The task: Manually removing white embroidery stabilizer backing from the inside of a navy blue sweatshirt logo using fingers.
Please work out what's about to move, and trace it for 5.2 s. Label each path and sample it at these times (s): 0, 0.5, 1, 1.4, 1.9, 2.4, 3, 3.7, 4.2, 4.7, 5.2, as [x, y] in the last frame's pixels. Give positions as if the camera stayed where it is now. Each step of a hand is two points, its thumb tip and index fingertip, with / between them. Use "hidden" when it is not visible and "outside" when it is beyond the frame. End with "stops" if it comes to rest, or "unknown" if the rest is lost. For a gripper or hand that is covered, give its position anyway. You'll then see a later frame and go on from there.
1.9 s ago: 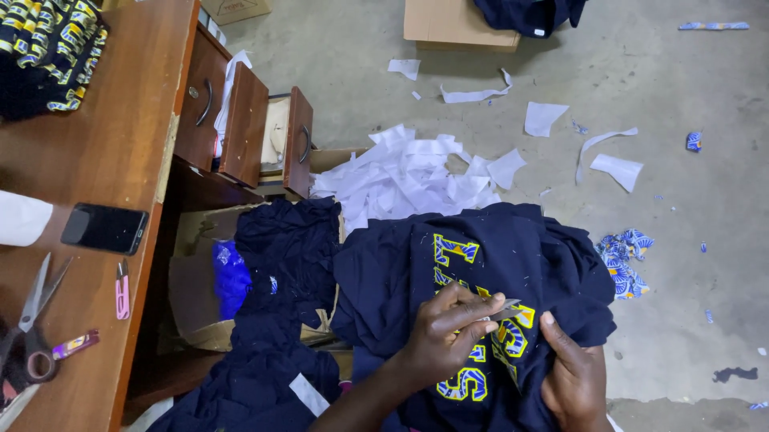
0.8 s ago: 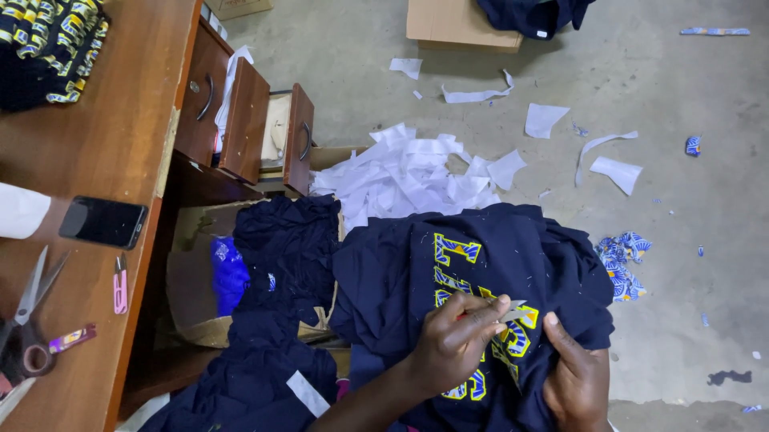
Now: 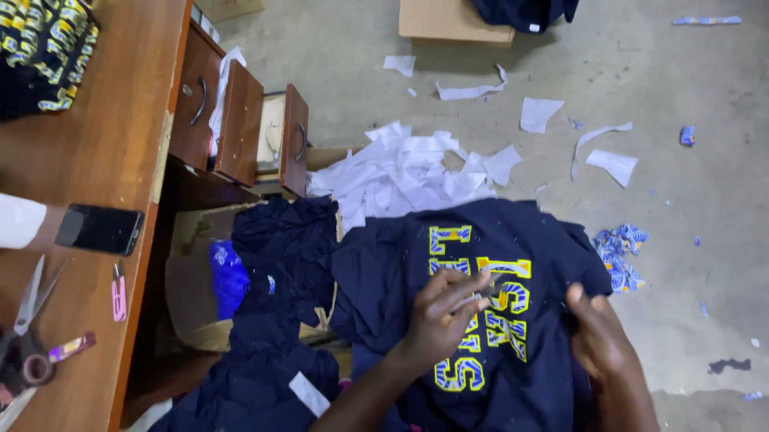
small metal thread snips: [478, 294] [507, 335] [502, 321] [499, 309] [484, 303] [480, 297] [479, 300] [491, 292] [494, 295] [491, 286] [481, 298]
left hand: [481, 303]/[488, 275] [495, 347]/[512, 323] [494, 323]/[507, 311] [487, 319]/[496, 297] [475, 313]/[488, 289] [465, 310]/[477, 289] [464, 312]/[478, 287] [481, 306]/[492, 282] [477, 304]/[495, 286] [474, 298]/[492, 278] [467, 313]/[480, 288]
right hand: [573, 285]/[547, 271] [564, 303]/[561, 312] [570, 307]/[545, 299] [575, 304]/[555, 299] [548, 314]/[526, 313] [556, 326]/[532, 313] [558, 335]/[535, 304] [554, 344]/[535, 307] [560, 350]/[536, 305] [556, 346]/[535, 296] [552, 313]/[537, 309]

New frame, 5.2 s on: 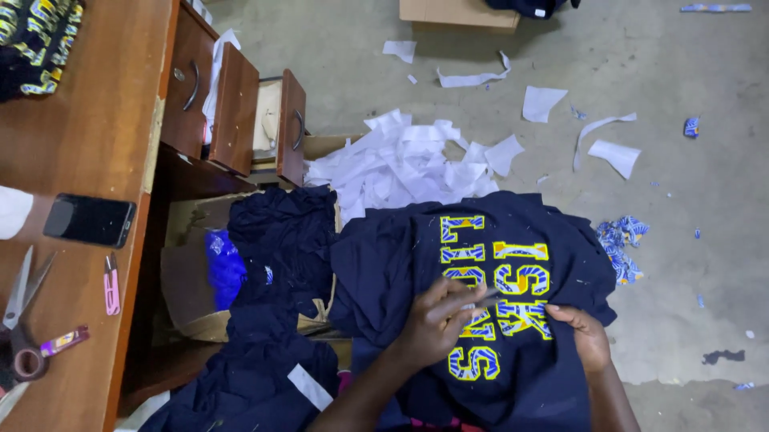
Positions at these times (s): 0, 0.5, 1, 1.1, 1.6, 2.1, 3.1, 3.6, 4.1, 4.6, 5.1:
navy sweatshirt with ISK LIONS logo: [494, 293] [493, 288] [482, 289] [487, 284] [458, 256] [415, 239] [472, 306] [475, 302] [468, 294] [476, 302] [480, 308]
small metal thread snips: [485, 299] [447, 290] hidden hidden hidden hidden hidden hidden hidden [384, 339] [401, 285]
left hand: [471, 314]/[485, 289] [450, 300]/[454, 272] [396, 223]/[400, 200] [416, 274]/[410, 280] [368, 276]/[394, 267] [350, 249]/[353, 263] [466, 389]/[492, 393] [469, 404]/[481, 407] [449, 373]/[459, 379] [409, 342]/[418, 343] [413, 288]/[408, 275]
right hand: [555, 313]/[540, 308] [557, 310]/[544, 304] [567, 326]/[571, 327] [573, 311]/[568, 306] [482, 187]/[509, 204] [456, 72]/[449, 56] [565, 378]/[560, 383] [457, 341]/[437, 330] [441, 267]/[415, 250] [448, 380]/[419, 336] [452, 270]/[452, 238]

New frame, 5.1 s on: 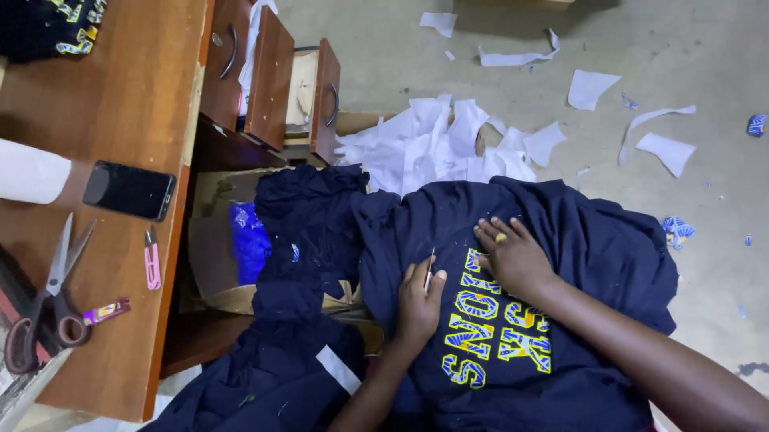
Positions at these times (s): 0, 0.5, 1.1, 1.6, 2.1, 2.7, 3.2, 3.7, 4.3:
navy sweatshirt with ISK LIONS logo: [507, 300] [506, 298] [508, 300] [508, 303] [509, 299] [508, 301] [526, 299] [514, 302] [516, 297]
small metal thread snips: [429, 271] [431, 265] [443, 263] [456, 273] [458, 268] [477, 293] [353, 273] [483, 277] [478, 302]
left hand: [441, 275]/[436, 261] [438, 274]/[433, 254] [444, 277]/[440, 254] [450, 284]/[450, 268] [452, 279]/[452, 265] [498, 301]/[496, 289] [384, 288]/[357, 264] [482, 283]/[495, 268] [486, 302]/[489, 305]
right hand: [479, 260]/[481, 227] [474, 275]/[472, 276] [475, 271]/[472, 264] [475, 266]/[472, 264] [489, 265]/[478, 260] [588, 250]/[606, 245] [617, 274]/[619, 270] [620, 310]/[613, 313] [529, 284]/[518, 285]

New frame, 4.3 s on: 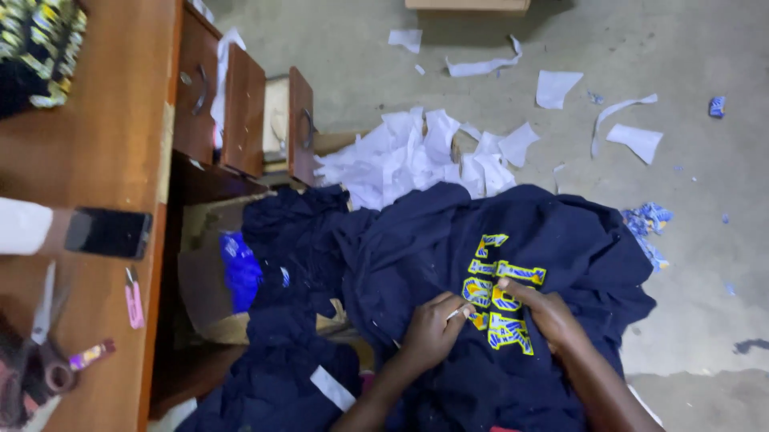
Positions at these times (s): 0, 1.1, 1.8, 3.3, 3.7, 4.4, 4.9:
navy sweatshirt with ISK LIONS logo: [495, 302] [510, 306] [512, 309] [508, 309] [508, 309] [511, 302] [498, 310]
small metal thread snips: [458, 312] [473, 284] [488, 287] [505, 291] [508, 290] [468, 290] [339, 321]
left hand: [465, 311]/[470, 313] [473, 302]/[471, 264] [473, 296]/[487, 278] [495, 301]/[503, 275] [493, 300]/[507, 279] [474, 293]/[474, 262] [360, 314]/[361, 320]
right hand: [507, 287]/[499, 290] [549, 311]/[530, 306] [555, 315]/[536, 309] [545, 319]/[537, 313] [549, 316]/[539, 316] [556, 305]/[554, 306] [563, 328]/[550, 326]

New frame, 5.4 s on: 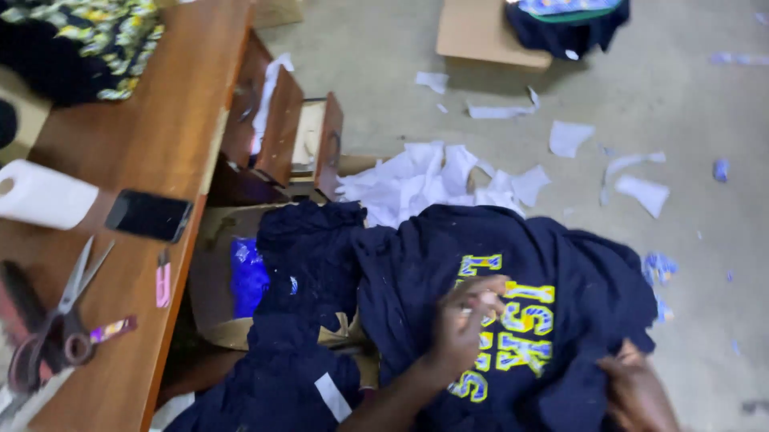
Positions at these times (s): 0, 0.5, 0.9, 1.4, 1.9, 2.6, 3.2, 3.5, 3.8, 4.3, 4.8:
navy sweatshirt with ISK LIONS logo: [505, 314] [507, 320] [511, 319] [514, 315] [521, 314] [528, 327] [528, 326] [529, 322] [528, 321] [528, 326] [528, 329]
small metal thread snips: [483, 307] [461, 305] [449, 304] [461, 308] [475, 311] [510, 301] [516, 300] [519, 302] [516, 323] [524, 324] [523, 320]
left hand: [491, 303]/[504, 286] outside [458, 316]/[460, 307] [463, 287]/[460, 264] [477, 313]/[483, 286] [505, 314]/[511, 289] [507, 304]/[514, 292] [508, 312]/[514, 292] [512, 332]/[515, 310] [516, 334]/[524, 317] [515, 333]/[516, 310]
right hand: [598, 363]/[589, 342] [550, 339]/[575, 362] [568, 324]/[554, 323] [541, 333]/[532, 334] [527, 316]/[510, 314] [543, 325]/[534, 321] [543, 324]/[534, 321] [543, 317]/[536, 316] [543, 323]/[535, 311] [542, 324]/[535, 316] [541, 341]/[531, 318]

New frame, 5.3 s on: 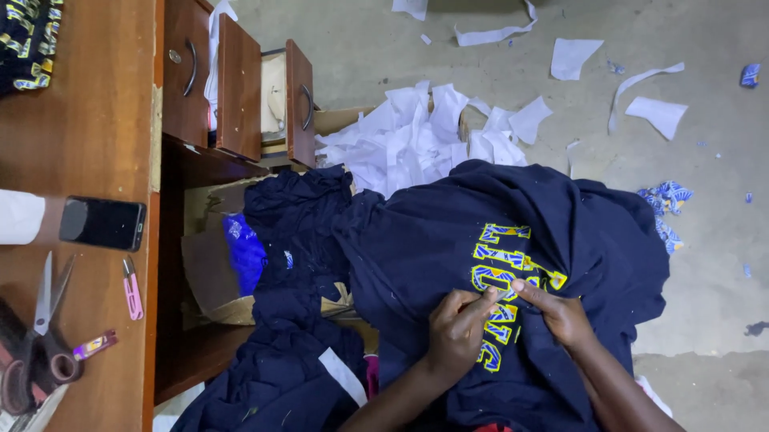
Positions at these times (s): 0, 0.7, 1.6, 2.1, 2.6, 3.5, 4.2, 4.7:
small metal thread snips: [501, 299] [503, 300] [466, 297] [461, 297] [456, 295] [457, 285] [446, 287] [458, 297]
left hand: [490, 308]/[497, 290] [499, 312]/[503, 290] [468, 309]/[460, 289] [460, 311]/[452, 290] [456, 306]/[448, 289] [458, 296]/[454, 279] [447, 290]/[446, 282] [459, 302]/[458, 287]
right hand: [524, 292]/[518, 287] [535, 275]/[509, 275] [540, 290]/[523, 292] [540, 288]/[519, 289] [549, 308]/[539, 291] [551, 284]/[537, 280] [552, 281]/[533, 275] [542, 271]/[523, 270]

